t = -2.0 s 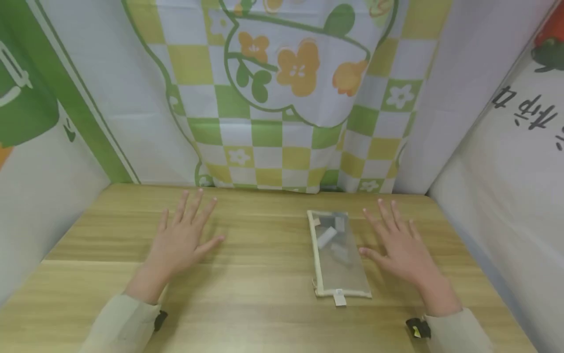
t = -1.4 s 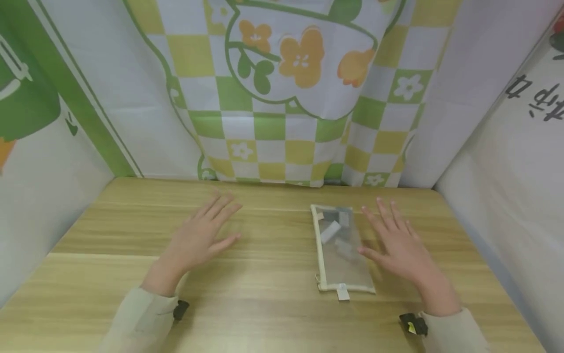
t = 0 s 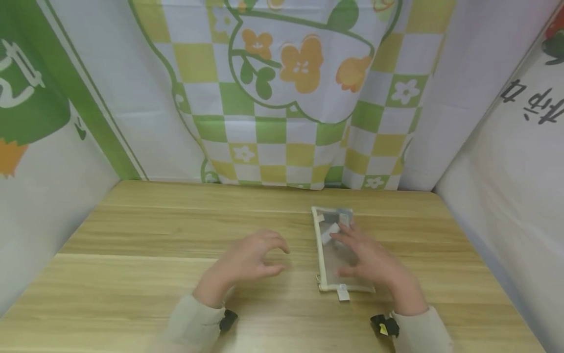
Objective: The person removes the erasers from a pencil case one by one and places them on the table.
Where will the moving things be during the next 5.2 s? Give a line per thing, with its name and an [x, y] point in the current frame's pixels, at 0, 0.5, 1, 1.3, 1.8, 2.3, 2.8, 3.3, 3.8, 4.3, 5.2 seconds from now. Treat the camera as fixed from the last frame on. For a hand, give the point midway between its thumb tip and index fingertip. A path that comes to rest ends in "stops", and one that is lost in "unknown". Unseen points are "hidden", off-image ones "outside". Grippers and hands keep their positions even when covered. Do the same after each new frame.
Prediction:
left hand: [279, 258] [300, 271] [306, 273] [305, 278] [302, 279] [302, 277] [300, 277] [302, 272] [303, 269] [304, 266] [301, 252]
right hand: [325, 250] [326, 255] [325, 256] [323, 257] [320, 256] [317, 257] [315, 259] stops

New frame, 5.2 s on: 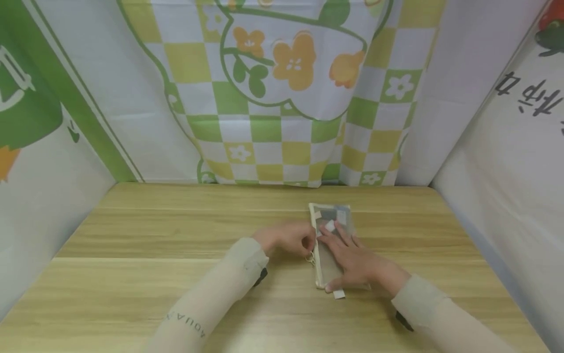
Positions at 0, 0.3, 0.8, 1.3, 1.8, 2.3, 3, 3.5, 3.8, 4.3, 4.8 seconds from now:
left hand: [299, 251] [298, 246] [298, 238] [296, 228] [293, 214] [292, 210] [290, 208] [290, 226] [292, 232] [294, 236] [296, 238]

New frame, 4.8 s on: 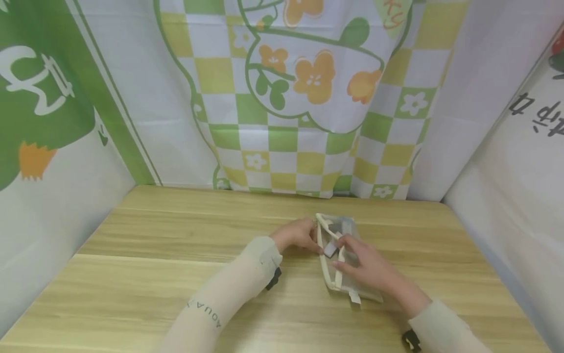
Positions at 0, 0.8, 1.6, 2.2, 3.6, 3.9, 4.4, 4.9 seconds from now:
white eraser: [330, 248] [330, 248] [330, 248] [330, 248] [330, 248] [342, 252] stops
left hand: [308, 246] [312, 243] [316, 245] [314, 251] [323, 247] [333, 251] stops
right hand: [326, 252] [337, 245] [346, 237] [354, 237] [350, 237] stops

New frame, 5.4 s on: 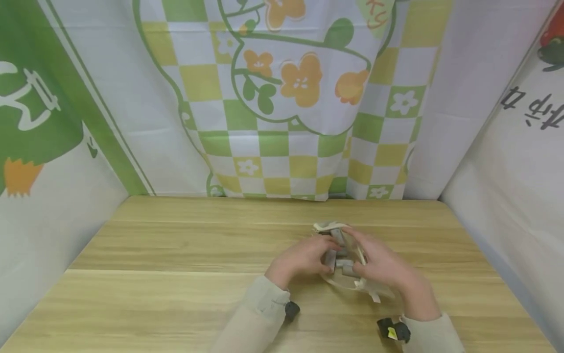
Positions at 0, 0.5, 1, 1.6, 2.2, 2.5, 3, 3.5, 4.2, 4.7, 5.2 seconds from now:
white eraser: [330, 259] [330, 262] [331, 263] [330, 264] [332, 267] [332, 263] [332, 260] [331, 258] [313, 255] [290, 252] [269, 251]
left hand: [327, 258] [328, 262] [327, 265] [325, 267] [327, 268] [326, 266] [325, 262] [325, 259] [307, 258] [286, 257] [266, 255]

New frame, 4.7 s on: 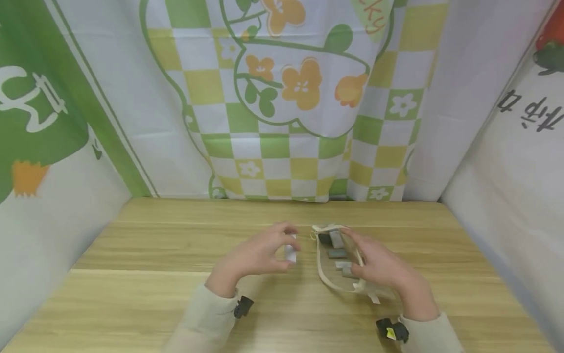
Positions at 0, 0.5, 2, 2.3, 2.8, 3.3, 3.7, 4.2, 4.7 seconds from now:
white eraser: [291, 251] [271, 251] [247, 253] [243, 253] [238, 252] [240, 252] [239, 252] [239, 252] hidden
left hand: [287, 256] [268, 255] [244, 255] [241, 255] [237, 256] [238, 255] [237, 255] [237, 255] [252, 245]

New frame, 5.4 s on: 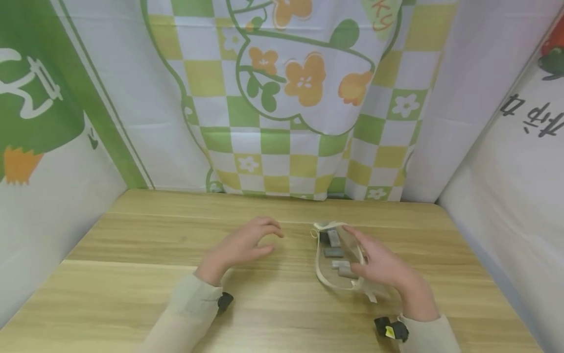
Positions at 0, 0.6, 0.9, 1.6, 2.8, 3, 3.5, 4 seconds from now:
left hand: [272, 239] [293, 243] [305, 248] [326, 258] [332, 264] [332, 264] [334, 269] [334, 269]

